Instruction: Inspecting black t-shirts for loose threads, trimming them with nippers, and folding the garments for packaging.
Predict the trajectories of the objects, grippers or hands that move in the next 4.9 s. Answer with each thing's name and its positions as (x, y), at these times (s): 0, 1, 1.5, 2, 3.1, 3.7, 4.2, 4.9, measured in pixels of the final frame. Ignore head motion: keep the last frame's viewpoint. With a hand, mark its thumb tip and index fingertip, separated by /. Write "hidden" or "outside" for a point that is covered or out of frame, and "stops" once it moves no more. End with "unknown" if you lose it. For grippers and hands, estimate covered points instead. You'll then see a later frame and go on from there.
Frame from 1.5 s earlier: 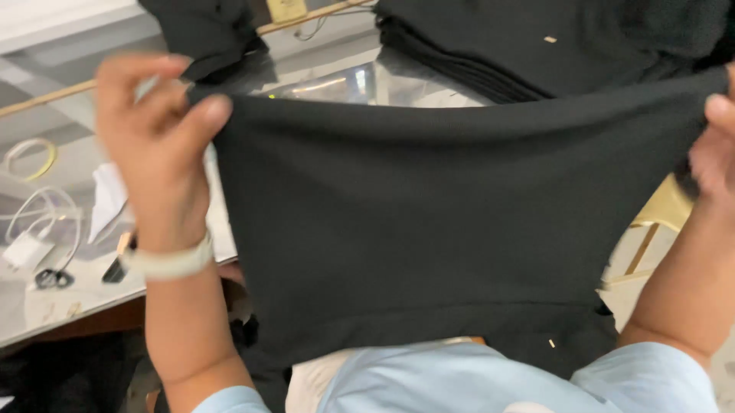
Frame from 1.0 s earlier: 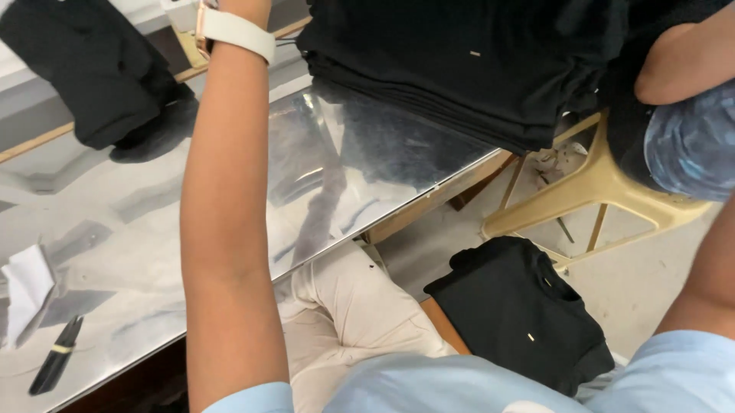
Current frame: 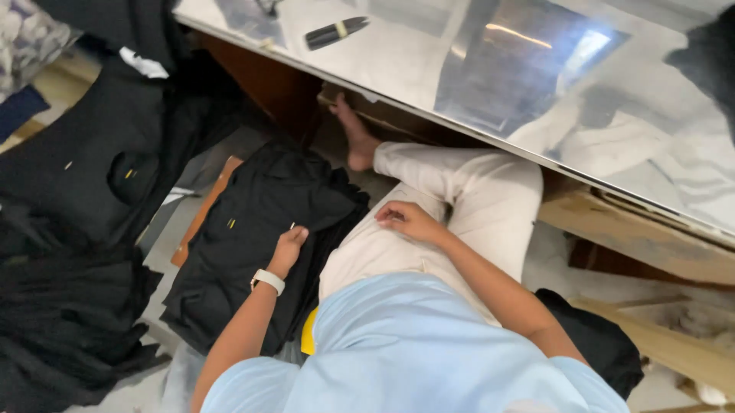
black t-shirt: (258, 247) (539, 150) (608, 121) outside (525, 66) (496, 60) (505, 56) (506, 56)
left hand: (305, 231)/(310, 230) (442, 125)/(443, 63) (457, 85)/(468, 53) outside outside outside outside outside
right hand: (378, 224)/(376, 217) outside unknown

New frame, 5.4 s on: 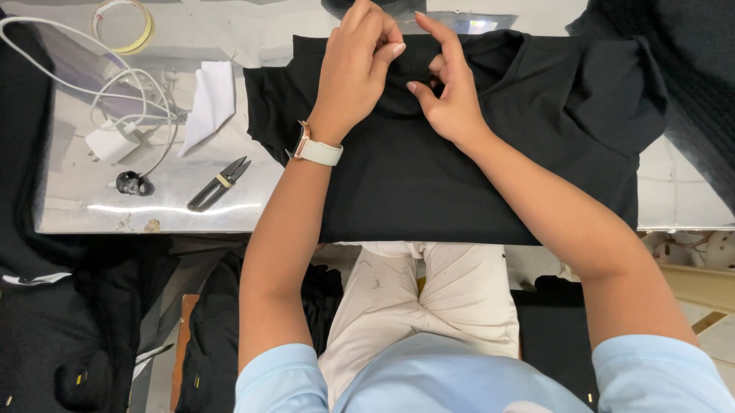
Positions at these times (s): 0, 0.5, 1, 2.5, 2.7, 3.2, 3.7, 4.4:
black thread nippers: (219, 185) (219, 185) (219, 185) (394, 52) (388, 47) (388, 47) (392, 54) (389, 55)
left hand: (396, 41)/(394, 49) (391, 32)/(386, 40) (388, 39)/(392, 44) (387, 55)/(394, 43) (378, 48)/(386, 42) (379, 50)/(385, 42) (384, 55)/(392, 45) (381, 56)/(387, 48)

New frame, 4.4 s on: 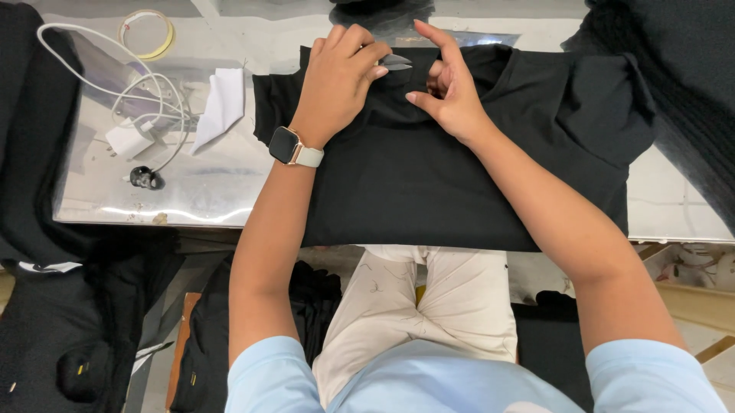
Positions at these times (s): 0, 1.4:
black thread nippers: (387, 62) (347, 51)
left hand: (379, 63)/(385, 55) (367, 57)/(351, 55)

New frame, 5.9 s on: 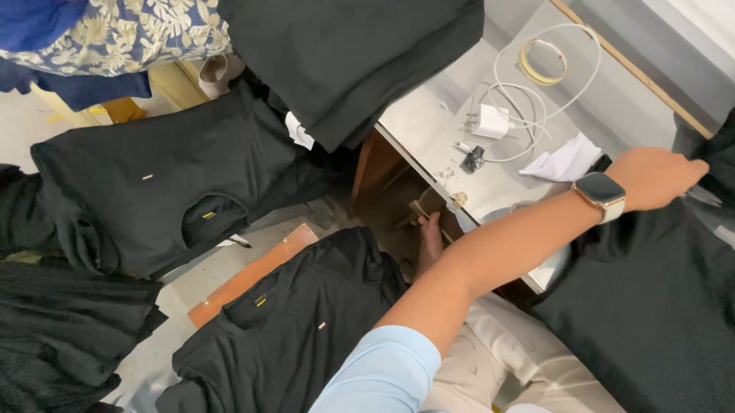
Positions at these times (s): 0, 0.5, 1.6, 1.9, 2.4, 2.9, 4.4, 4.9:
black t-shirt: (655, 310) (662, 325) (680, 325) (685, 325) (687, 327) (710, 338) (683, 324) (639, 310)
black thread nippers: (697, 193) (661, 177) (688, 196) (695, 191) (681, 150) (652, 149) stops
left hand: (668, 177)/(674, 184) (646, 168)/(657, 164) (714, 219)/(714, 203) (731, 213)/(721, 199) (707, 160)/(720, 147) outside outside outside

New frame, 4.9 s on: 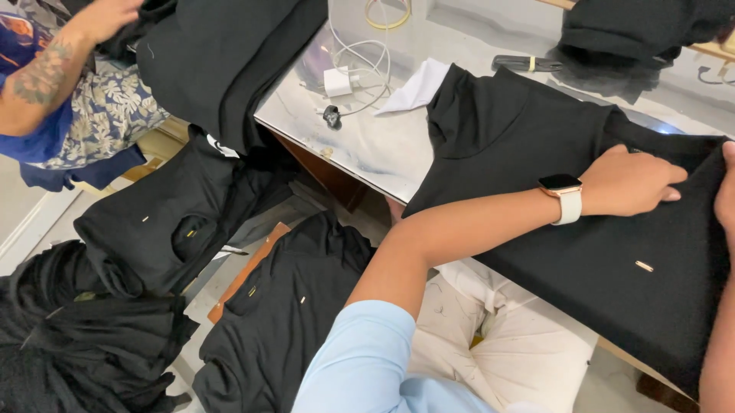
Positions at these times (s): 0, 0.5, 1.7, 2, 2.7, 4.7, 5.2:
black t-shirt: (591, 224) (591, 222) (596, 224) (606, 222) (623, 222) (612, 218) (613, 213)
left hand: (678, 194)/(652, 194) (666, 189)/(647, 191) (648, 196)/(627, 178) (671, 193)/(645, 182) outside/(714, 186) (629, 66)/(625, 63) (616, 65)/(612, 69)
right hand: (733, 140)/(717, 157) (731, 143)/outside outside outside (734, 191)/outside outside outside

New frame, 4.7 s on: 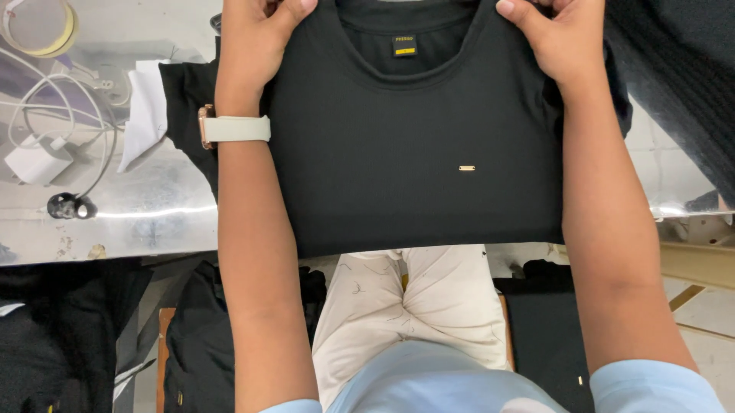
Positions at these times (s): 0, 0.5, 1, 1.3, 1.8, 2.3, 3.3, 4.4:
left hand: outside outside/(301, 1) (308, 8)/(307, 14) (309, 12)/(308, 16) (448, 40)/(432, 60) (456, 43)/(421, 71) (461, 71)/(465, 59) outside
right hand: (503, 1)/(530, 6) outside/(522, 14) outside/(516, 30) outside/(540, 28) (492, 2)/(516, 37) (494, 4)/(517, 39) (485, 72)/(506, 48) (580, 38)/(588, 16)

